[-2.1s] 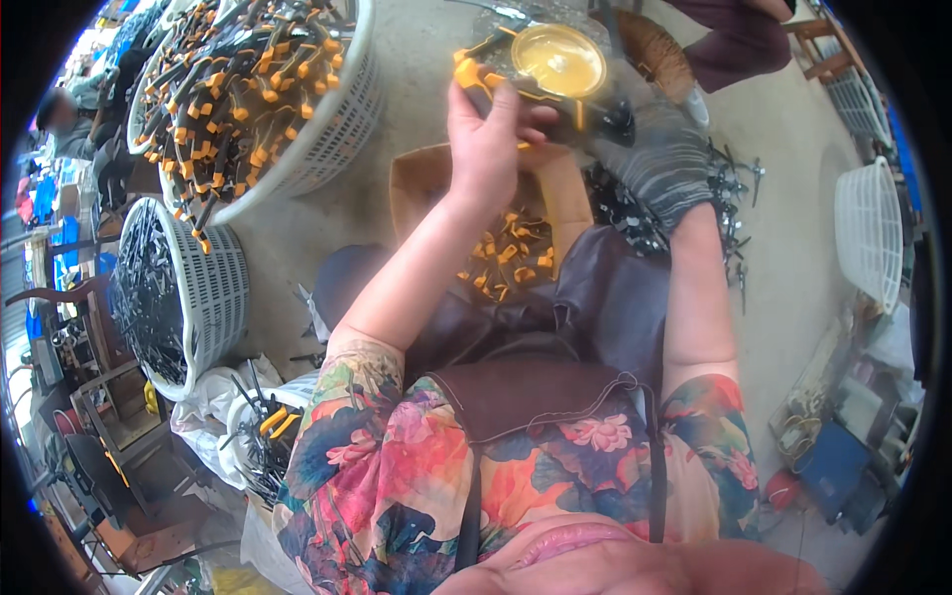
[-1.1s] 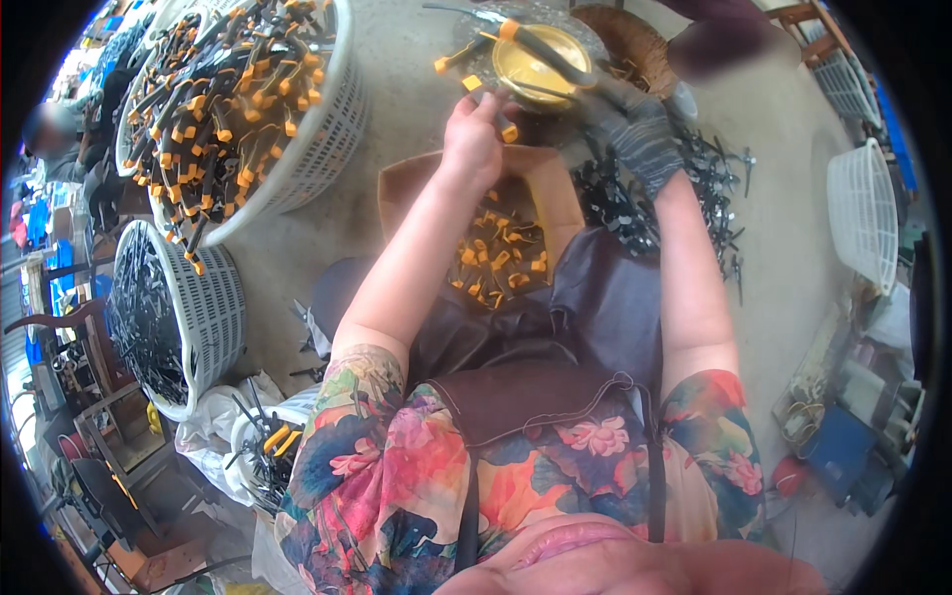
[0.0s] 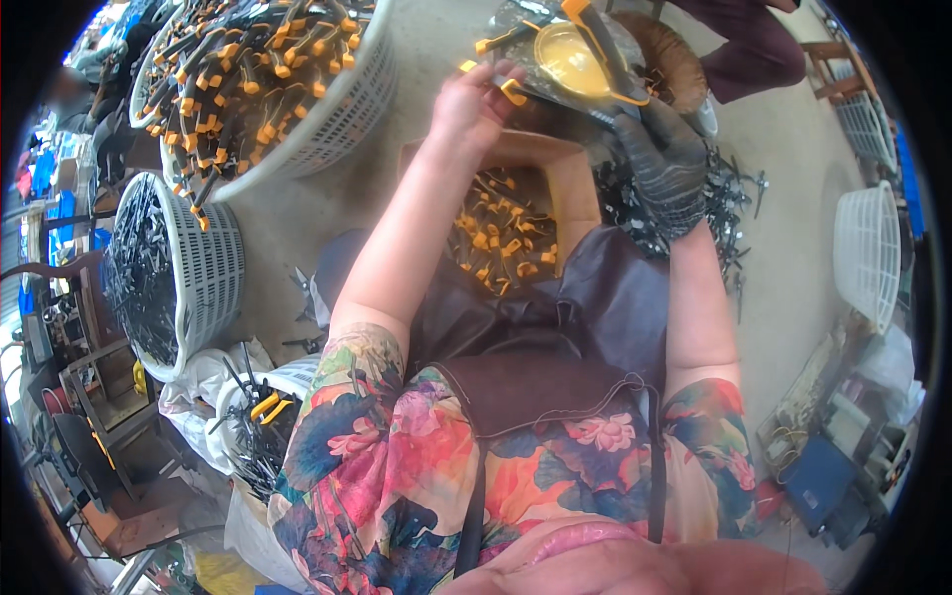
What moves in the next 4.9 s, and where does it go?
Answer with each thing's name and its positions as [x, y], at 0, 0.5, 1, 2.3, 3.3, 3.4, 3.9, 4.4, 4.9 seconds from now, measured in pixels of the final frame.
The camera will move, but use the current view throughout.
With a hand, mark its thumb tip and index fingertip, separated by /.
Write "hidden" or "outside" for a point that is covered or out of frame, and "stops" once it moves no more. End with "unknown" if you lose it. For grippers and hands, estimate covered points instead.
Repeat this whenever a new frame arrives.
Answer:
metal pliers: [625, 116] [591, 123] [595, 123] hidden hidden hidden hidden hidden hidden
black and orange handle grip: [602, 49] [560, 57] [593, 60] hidden hidden hidden hidden hidden hidden
black and orange handle grip: [494, 80] [531, 105] [531, 129] hidden hidden hidden hidden hidden hidden
black and orange handle grip: hidden hidden hidden hidden hidden hidden hidden [498, 191] [522, 181]
left hand: [479, 64]/[491, 64] [518, 90]/[506, 89] [497, 99]/[500, 105] [474, 216]/[466, 214] [464, 175]/[469, 177] [475, 172]/[477, 175] [501, 219]/[490, 211] [511, 187]/[516, 184] [530, 172]/[544, 162]
right hand: [621, 120]/[619, 99] [588, 123]/[590, 108] [607, 112]/[596, 112] [710, 118]/[692, 100] [708, 132]/[697, 111] [716, 131]/[704, 108] [837, 205]/[831, 184] [658, 231]/[660, 227] [767, 246]/[762, 247]

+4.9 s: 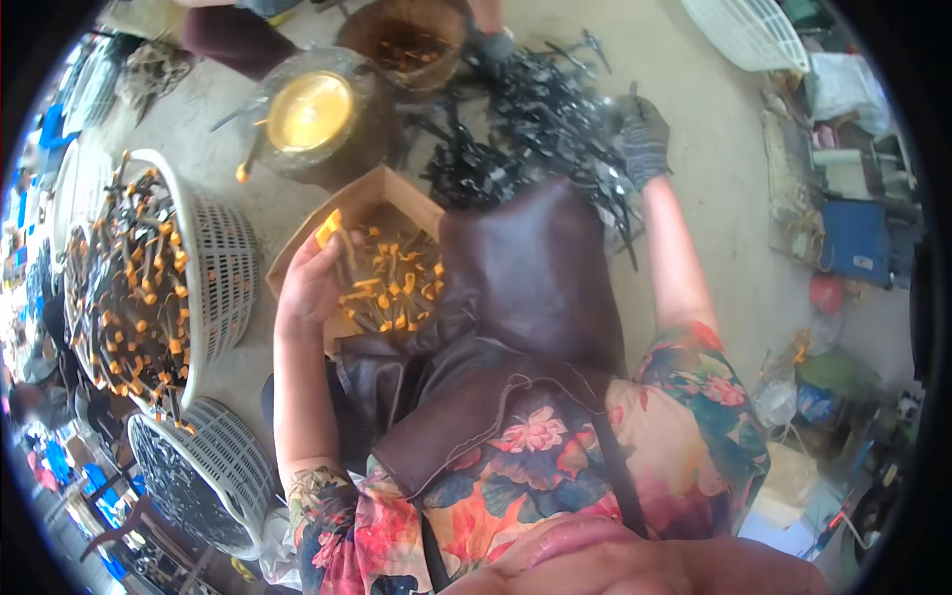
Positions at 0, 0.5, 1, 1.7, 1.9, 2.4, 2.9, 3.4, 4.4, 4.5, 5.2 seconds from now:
metal pliers: [631, 107] [369, 168] [329, 109] [368, 95] [370, 92] [351, 137] [342, 146] [343, 128] [366, 108] [368, 104] [357, 118]
black and orange handle grip: [341, 247] [304, 203] [270, 202] [323, 167] [320, 167] [274, 176] [277, 186] [285, 171] [303, 88] [308, 80] [318, 48]
black and orange handle grip: [330, 256] [298, 226] [270, 228] [320, 188] [318, 188] [281, 206] [282, 212] [284, 210] [311, 183] [313, 181] [279, 186]
left hand: [337, 237]/[349, 215] [283, 204]/[286, 177] [247, 200]/[250, 185] [305, 158]/[294, 153] [303, 157]/[291, 152] [249, 184]/[263, 170] [254, 185]/[262, 178] [259, 178]/[255, 173] [295, 162]/[299, 157] [296, 161]/[301, 154] [251, 183]/[264, 169]
right hand: [619, 97]/[618, 102] [340, 94]/[327, 107] [337, 101]/[333, 76] [357, 106]/[352, 86] [367, 75]/[365, 77] [361, 119]/[353, 99] [349, 153]/[337, 134] [330, 134]/[336, 95] [357, 117]/[351, 96] [358, 111]/[356, 90] [362, 100]/[355, 96]

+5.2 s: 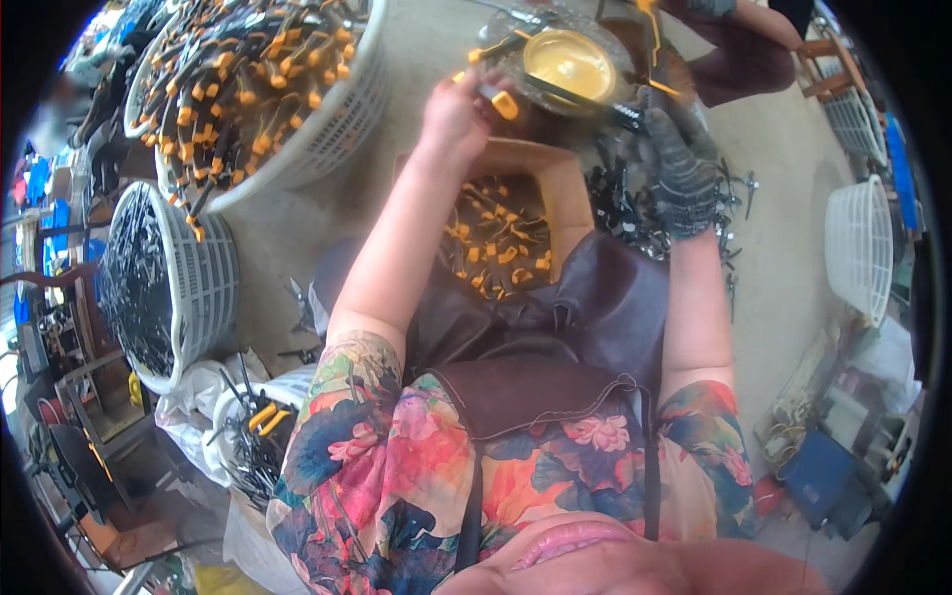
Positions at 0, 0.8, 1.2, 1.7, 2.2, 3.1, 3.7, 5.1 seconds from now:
metal pliers: [632, 116] [576, 130] [579, 125] [206, 47] hidden hidden hidden hidden
black and orange handle grip: [654, 45] [553, 63] [561, 53] hidden hidden hidden hidden hidden
black and orange handle grip: [486, 92] [520, 116] [507, 131] hidden hidden hidden hidden hidden
left hand: [468, 69]/[483, 68] [519, 95]/[509, 95] [503, 140]/[472, 93] [255, 36]/[242, 39] [465, 178]/[461, 180] [475, 211]/[468, 201] [454, 207]/[432, 198] [533, 184]/[546, 174]
right hand: [654, 112]/[641, 99] [567, 134]/[573, 116] [585, 105]/[570, 111] [605, 108]/[588, 83] [691, 104]/[669, 83] [750, 151]/[734, 121] [744, 159]/[729, 133] [640, 131]/[627, 111]

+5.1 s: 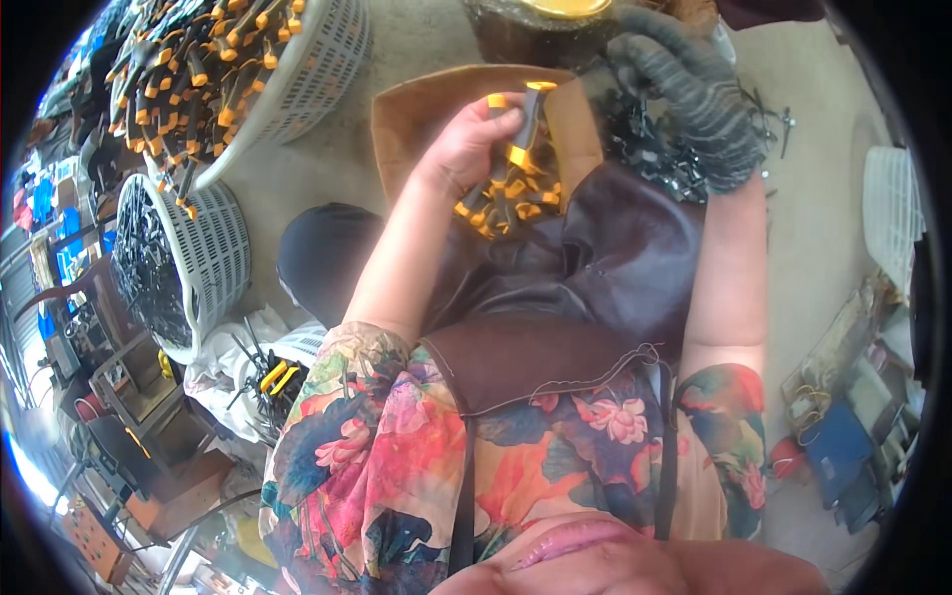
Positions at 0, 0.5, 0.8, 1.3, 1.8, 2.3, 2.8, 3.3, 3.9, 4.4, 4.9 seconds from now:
metal pliers: hidden hidden hidden hidden hidden hidden hidden [765, 249] outside outside outside
black and orange handle grip: [528, 123] [547, 93] [479, 107] [421, 132] [485, 136] [472, 120] [453, 128] [479, 111] [575, 101] [453, 18] [517, 35]
black and orange handle grip: [497, 141] [528, 113] [462, 114] [407, 135] [471, 136] [459, 128] [438, 135] [461, 117] [555, 110] [440, 45] [497, 51]
left hand: [519, 112]/[536, 98] [533, 80]/[552, 80] [455, 81]/[481, 62] [413, 110]/[427, 93] [476, 111]/[492, 101] [463, 104]/[466, 87] [442, 112]/[448, 96] [499, 94]/[510, 80] [579, 131]/[599, 88] outside [505, 12]/[503, 3]
right hand: [637, 40]/[620, 18] [584, 62]/[584, 49] [581, 120]/[575, 95] [715, 233]/[716, 237] [709, 265]/[717, 272] [699, 237]/[702, 243] [702, 221]/[704, 229] [774, 241]/[774, 246] [665, 1]/outside outside [647, 1]/outside

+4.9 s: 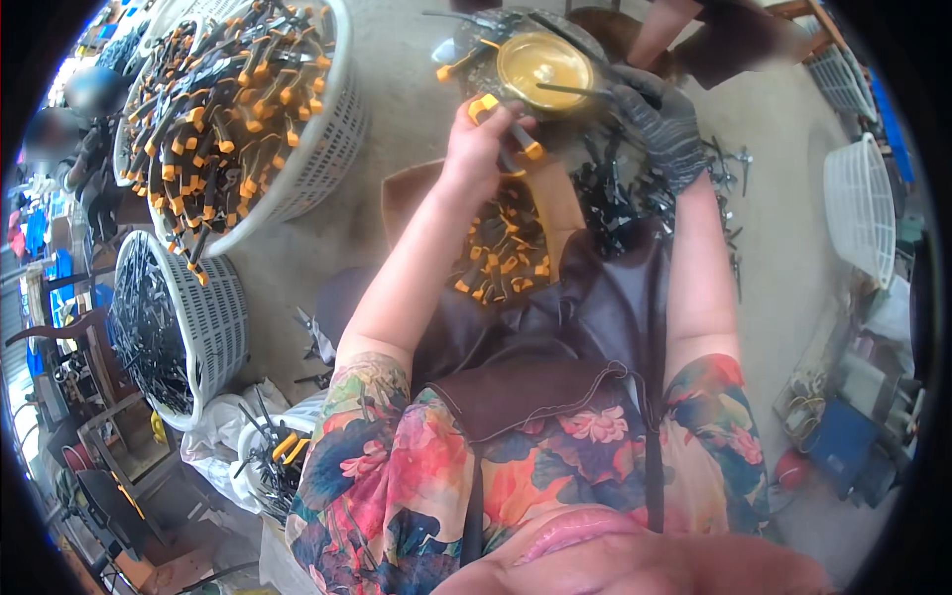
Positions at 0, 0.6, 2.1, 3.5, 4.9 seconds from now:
metal pliers: [617, 86] [623, 105] [572, 101] [595, 90] [560, 136]
black and orange handle grip: [512, 128] [514, 122] [491, 88] [566, 41] [524, 77]
black and orange handle grip: [495, 143] [499, 137] [467, 124] [505, 117] [499, 119]
left hand: [503, 107]/[499, 97] [507, 104]/[492, 91] [465, 81]/[448, 74] [501, 94]/[503, 89] [482, 97]/[471, 97]
right hand: [620, 91]/[613, 71] [626, 87]/[618, 81] [589, 100]/[591, 66] [581, 91]/[581, 74] [561, 141]/[558, 120]

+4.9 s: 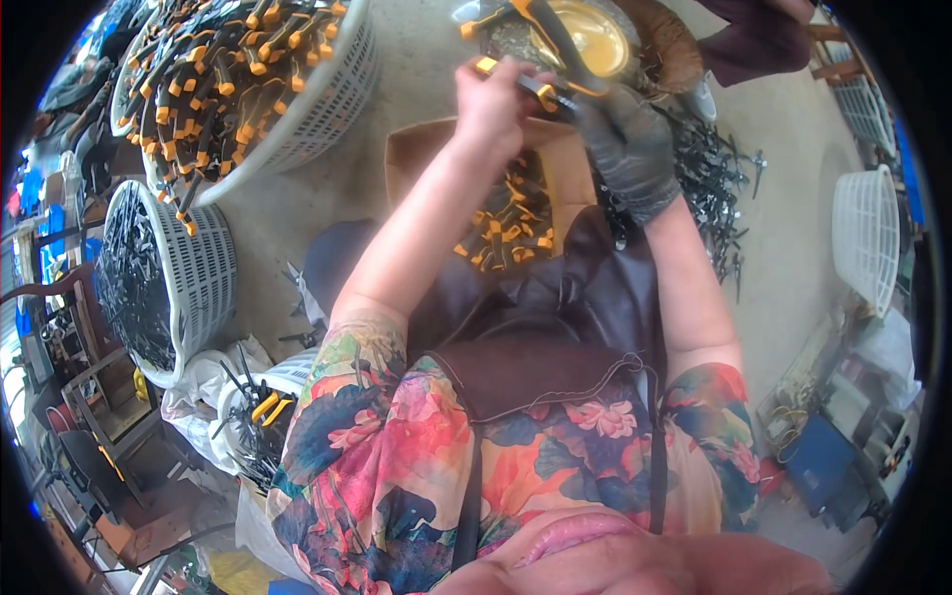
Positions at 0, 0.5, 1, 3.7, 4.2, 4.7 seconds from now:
metal pliers: [583, 106] [612, 99] [146, 77] hidden hidden hidden
black and orange handle grip: [555, 40] [587, 23] hidden hidden hidden hidden
black and orange handle grip: [519, 82] [534, 110] hidden hidden hidden hidden
bunch of black and orange handle grips: hidden hidden hidden hidden [483, 180] [527, 173]
left hand: [505, 58]/[492, 57] [516, 123]/[505, 87] [165, 70]/[142, 84] [500, 203]/[504, 183] [491, 192]/[488, 174] [552, 174]/[556, 157]
right hand: [586, 110]/[585, 88] [621, 78]/[599, 79] [633, 81]/[614, 64] unknown

